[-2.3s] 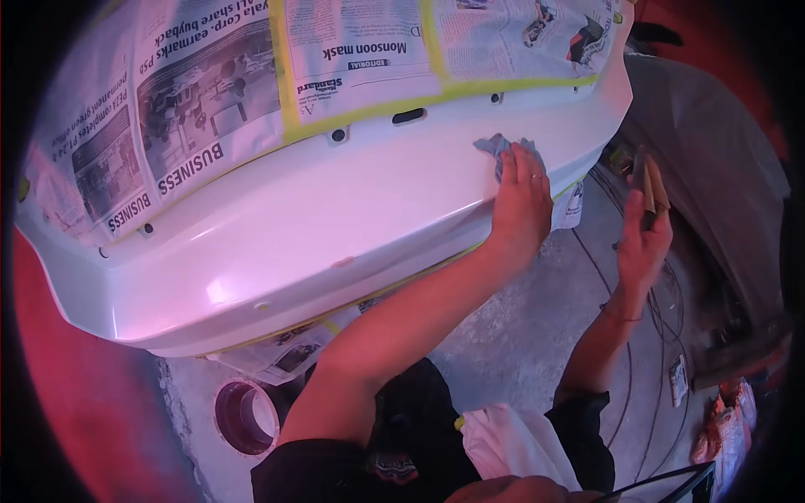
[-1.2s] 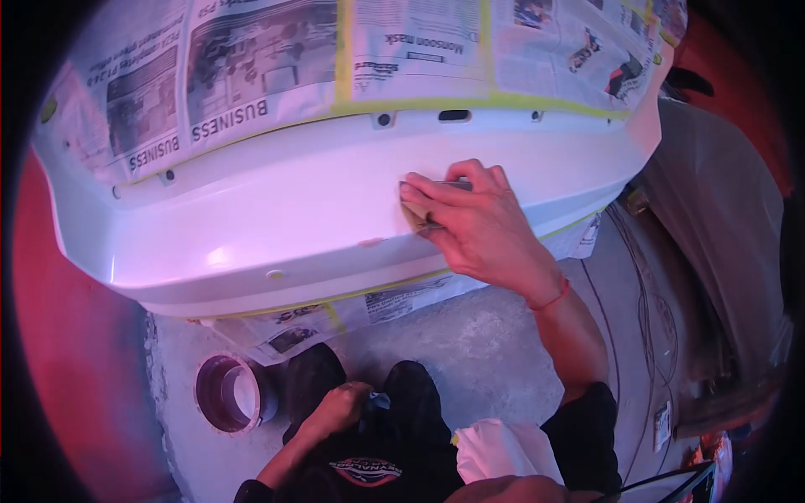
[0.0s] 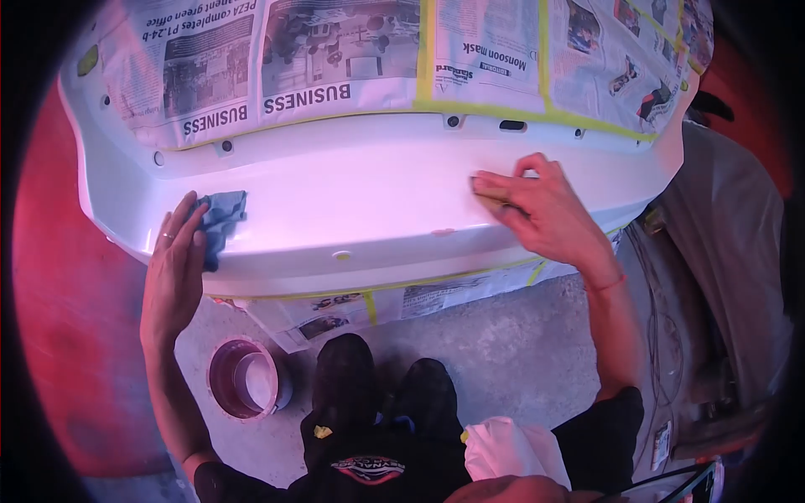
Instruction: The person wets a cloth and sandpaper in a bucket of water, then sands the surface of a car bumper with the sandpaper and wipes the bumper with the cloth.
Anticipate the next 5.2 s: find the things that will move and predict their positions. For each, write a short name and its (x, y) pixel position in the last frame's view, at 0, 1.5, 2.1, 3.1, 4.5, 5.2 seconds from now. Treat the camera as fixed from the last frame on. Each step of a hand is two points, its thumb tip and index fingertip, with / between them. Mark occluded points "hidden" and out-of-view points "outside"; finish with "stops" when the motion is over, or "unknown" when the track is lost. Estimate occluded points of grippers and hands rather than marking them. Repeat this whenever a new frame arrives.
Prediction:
blue cloth: (219, 220) (602, 165) (172, 208) (168, 207) (172, 237) (170, 242)
folded sandpaper: (493, 194) (603, 331) (541, 214) (256, 152) (194, 166) (162, 178)
left hand: (190, 234)/(198, 206) (598, 201)/(592, 173) (158, 225)/(159, 202) (160, 224)/(157, 200) (178, 266)/(165, 238) (172, 262)/(160, 236)
right hand: (492, 215)/(480, 193) (595, 334)/(600, 314) (523, 230)/(531, 185) (277, 147)/(250, 138) (204, 166)/(181, 158) (169, 172)/(162, 158)

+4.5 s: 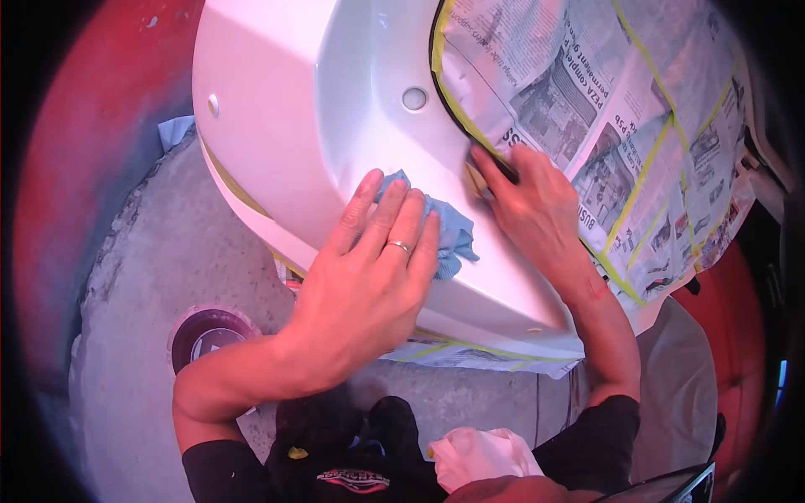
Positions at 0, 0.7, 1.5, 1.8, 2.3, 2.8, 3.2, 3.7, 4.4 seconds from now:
blue cloth: (443, 233) (446, 240) (396, 79) (492, 180) (391, 435) (333, 417) (355, 417) (341, 425) hidden
folded sandpaper: (485, 172) (425, 132) (594, 281) (606, 296) (499, 184) (387, 55) (464, 184) (388, 106) (529, 414)
left hand: (412, 267)/(421, 221) (421, 262)/(419, 213) (423, 144)/(416, 78) (504, 243)/(506, 182) (371, 426)/(386, 409) (322, 415)/(333, 407) (346, 416)/(358, 409) (332, 425)/(344, 417) (415, 45)/(441, 34)
right hand: (493, 183)/(476, 147) (449, 141)/(450, 116) (587, 298)/(590, 270) (599, 308)/(606, 278) (518, 204)/(496, 150) (410, 57)/(382, 43) (482, 179)/(457, 167) (418, 94)/(385, 79) (499, 414)/(504, 392)

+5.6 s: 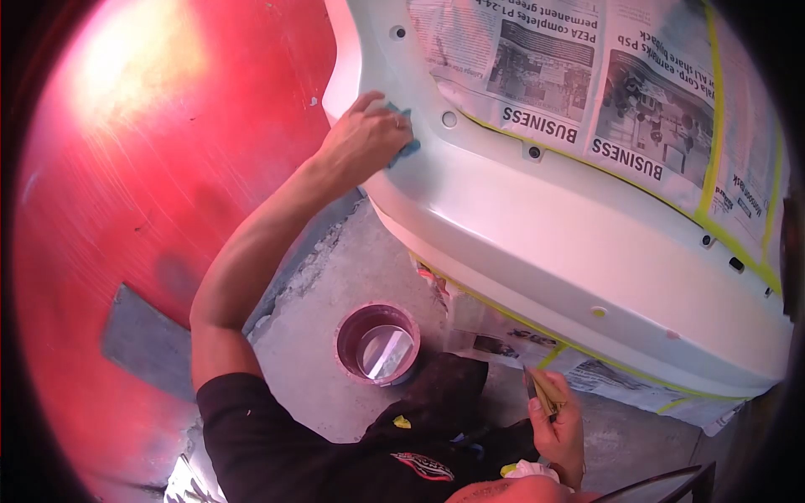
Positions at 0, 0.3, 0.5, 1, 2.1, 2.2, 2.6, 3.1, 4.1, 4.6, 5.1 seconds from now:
blue cloth: (405, 141) (399, 293) (388, 359) (394, 375) (395, 374) (395, 375) (396, 375) (396, 375) (396, 374) (374, 359) (274, 402)
folded sandpaper: (542, 391) (513, 200) (447, 141) (422, 125) (405, 94) (409, 94) (439, 143) (427, 133) (466, 162) (411, 390) (365, 361)
left hand: (393, 138)/(411, 132) (376, 297)/(381, 289) (383, 362)/(383, 352) (389, 379)/(389, 368) (389, 377)/(389, 367) (389, 377)/(389, 367) (389, 377)/(389, 367) (390, 377)/(389, 367) (390, 377)/(389, 367) (370, 361)/(373, 351) (293, 398)/(294, 396)
right hand: (530, 402)/(532, 377) (490, 225)/(499, 199) (432, 147)/(440, 151) (423, 132)/(428, 142) (417, 93)/(401, 87) (418, 93)/(403, 88) (443, 134)/(433, 134) (435, 127)/(423, 121) (475, 147)/(470, 147) (426, 408)/(397, 374) (336, 322)/(342, 336)

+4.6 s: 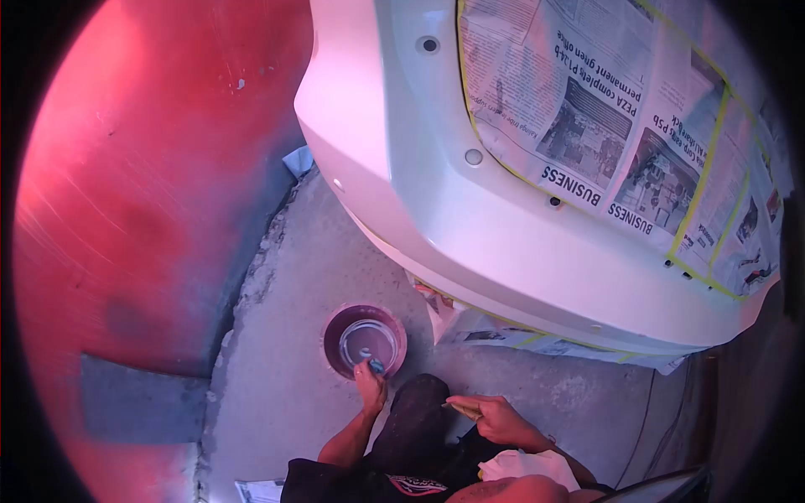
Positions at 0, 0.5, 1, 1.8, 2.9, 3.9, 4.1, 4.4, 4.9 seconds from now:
blue cloth: (376, 367) (361, 466) hidden hidden hidden (253, 225) (247, 231) (247, 228) (235, 228)
folded sandpaper: (463, 409) (498, 433) (459, 185) (410, 90) (442, 154) (459, 183) (432, 138) (437, 159) (441, 168)
left hand: (373, 370)/(372, 359) (381, 457)/(369, 450) (260, 278)/(256, 278) (263, 276)/(257, 277) (260, 252)/(253, 260) (264, 222)/(257, 229) (257, 225)/(251, 231) (256, 222)/(249, 228) (252, 219)/(244, 226)
right hand: (478, 418)/(449, 400) (476, 421)/(467, 422) (454, 197)/(476, 175) (400, 100)/(418, 77) (437, 162)/(448, 145) (457, 190)/(466, 178) (438, 153)/(449, 139) (440, 175)/(451, 156) (442, 186)/(454, 165)

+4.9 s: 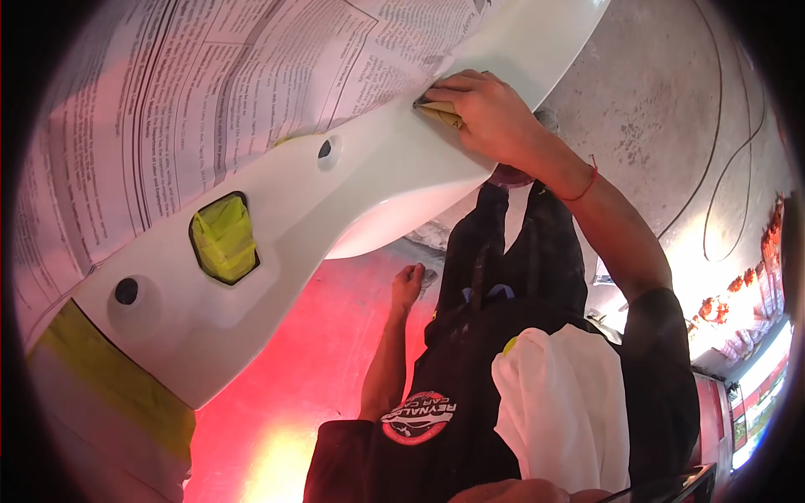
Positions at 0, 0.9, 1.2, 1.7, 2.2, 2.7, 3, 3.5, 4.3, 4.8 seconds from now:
blue cloth: (428, 278) (428, 276) (434, 272) (508, 247) (465, 91) (554, 233) (463, 259) (592, 236) (648, 149) (633, 117)
folded sandpaper: (438, 111) (440, 112) (421, 143) (612, 179) (614, 226) (636, 193) (535, 207) (622, 228) (442, 143) (418, 135)
left hand: (420, 264)/(421, 268) (424, 261)/(423, 266) (428, 260)/(427, 263) (489, 275)/(507, 246) (469, 105)/(448, 95) (541, 227)/(544, 215) (458, 245)/(461, 237) (593, 225)/(591, 219) (648, 149)/(641, 152) (637, 113)/(629, 114)
right hand: (464, 114)/(432, 95) (457, 112)/(424, 99) (439, 139)/(410, 127) (608, 173)/(598, 162) (612, 230)/(606, 219) (630, 185)/(626, 178) (533, 223)/(537, 169) (614, 220)/(604, 227) (450, 125)/(420, 162) (425, 121)/(401, 151)

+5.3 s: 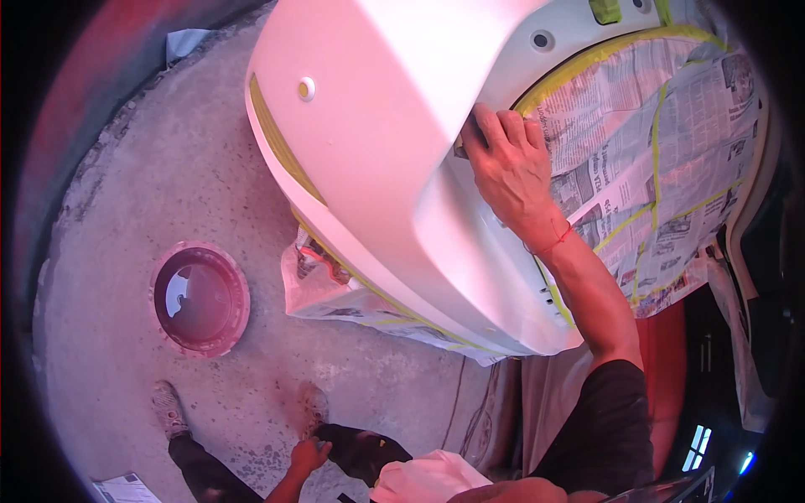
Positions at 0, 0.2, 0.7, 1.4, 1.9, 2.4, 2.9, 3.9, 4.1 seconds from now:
blue cloth: (320, 446) (319, 444) (317, 444) (319, 445) (317, 446) (315, 445) (315, 445) (314, 444) (303, 445)
folded sandpaper: (467, 138) (456, 171) (486, 110) (474, 118) (496, 95) (480, 128) (451, 174) (452, 167) (473, 217)
left hand: (331, 446)/(317, 442) (332, 446)/(318, 441) (330, 444)/(317, 440) (329, 445)/(315, 440) (328, 446)/(315, 441) (327, 444)/(314, 440) (327, 445)/(314, 440) (324, 444)/(311, 438) (314, 444)/(306, 439)
right hand: (477, 147)/(467, 113) (476, 170)/(464, 139) (493, 123)/(492, 91) (488, 126)/(486, 100) (504, 121)/(499, 86) (485, 143)/(486, 112) (462, 174)/(458, 148) (466, 170)/(464, 151) (493, 223)/(480, 208)

